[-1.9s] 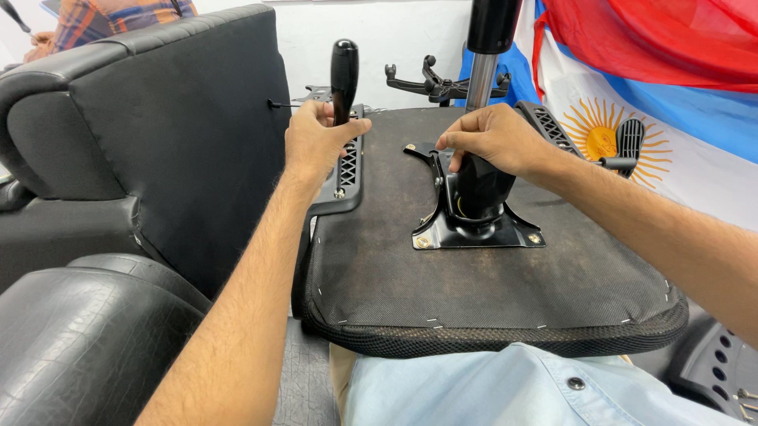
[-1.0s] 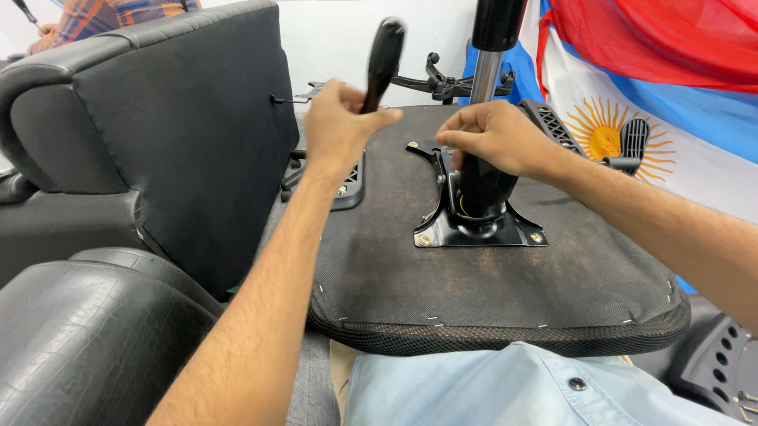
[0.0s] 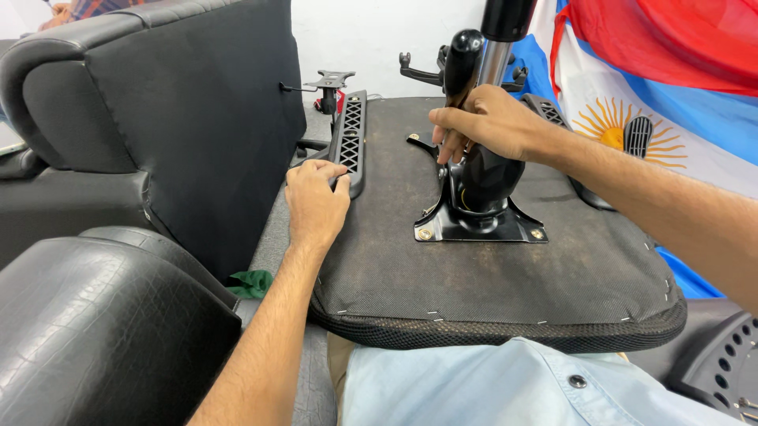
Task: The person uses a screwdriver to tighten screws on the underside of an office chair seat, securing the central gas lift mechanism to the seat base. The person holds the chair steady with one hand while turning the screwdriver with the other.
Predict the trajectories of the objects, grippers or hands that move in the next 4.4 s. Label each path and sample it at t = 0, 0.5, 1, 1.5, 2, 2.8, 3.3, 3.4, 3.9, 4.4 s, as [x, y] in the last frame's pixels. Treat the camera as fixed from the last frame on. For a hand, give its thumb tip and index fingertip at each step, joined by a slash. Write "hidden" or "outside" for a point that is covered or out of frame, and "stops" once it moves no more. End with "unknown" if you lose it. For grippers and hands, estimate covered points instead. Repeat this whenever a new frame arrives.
black-handled screwdriver: [457, 88] [470, 104] stops
left hand: [346, 177]/[344, 171] [354, 176]/[332, 183] [364, 187]/[338, 176] [365, 187]/[339, 173] [366, 187]/[335, 177] [367, 188]/[339, 174] stops

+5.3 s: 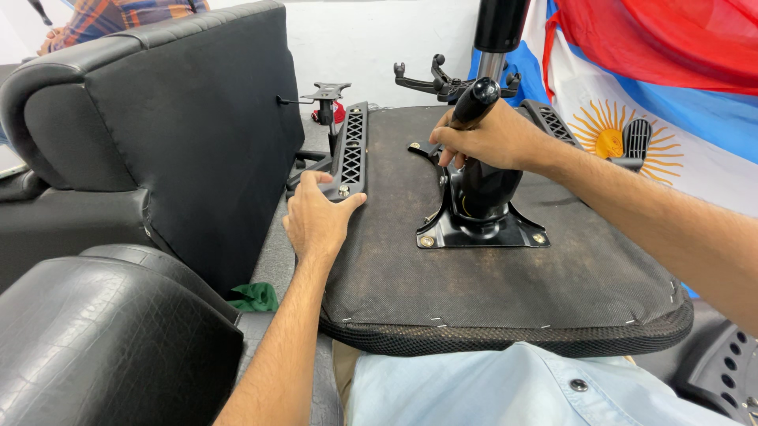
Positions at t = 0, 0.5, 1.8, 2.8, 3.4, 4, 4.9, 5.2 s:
black-handled screwdriver: [463, 118] [463, 119] [462, 118] [462, 119] [464, 120] [455, 127] [627, 39] [637, 61]
small metal bolt: [343, 189] [344, 188] [339, 190] [353, 191] [424, 211] [428, 214] hidden hidden
left hand: [364, 199]/[330, 183] [364, 199]/[336, 184] [345, 191]/[340, 187] [364, 188]/[360, 183] [416, 206]/[424, 205] [411, 200]/[412, 194] [415, 201]/[411, 200] [416, 203]/[412, 202]
right hand: [437, 137]/[438, 146] [436, 137]/[438, 145] [434, 138]/[435, 146] [437, 137]/[436, 143] [437, 139]/[437, 143] [434, 149]/[438, 146] [619, 22]/[613, 37] [612, 79]/[605, 73]

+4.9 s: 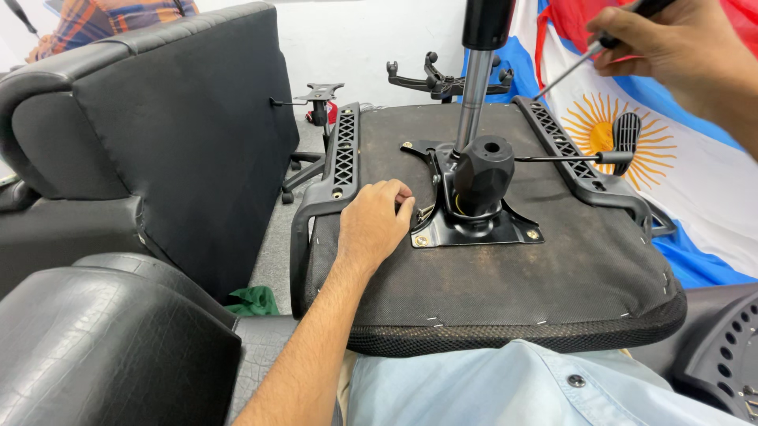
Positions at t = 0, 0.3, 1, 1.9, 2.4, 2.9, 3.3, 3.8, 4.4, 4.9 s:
black-handled screwdriver: [616, 33] [627, 54] [603, 63] stops
left hand: [410, 201]/[405, 200] [411, 203]/[406, 202] [434, 221]/[421, 216] stops
right hand: [607, 16]/[602, 31] [604, 73]/[597, 67] [591, 74]/[591, 77] [593, 77]/[598, 79] [594, 78]/[599, 79] [596, 82]/[595, 82] [593, 80]/[596, 82] [596, 78]/[597, 78] [600, 76]/[598, 73] [593, 81]/[595, 77]

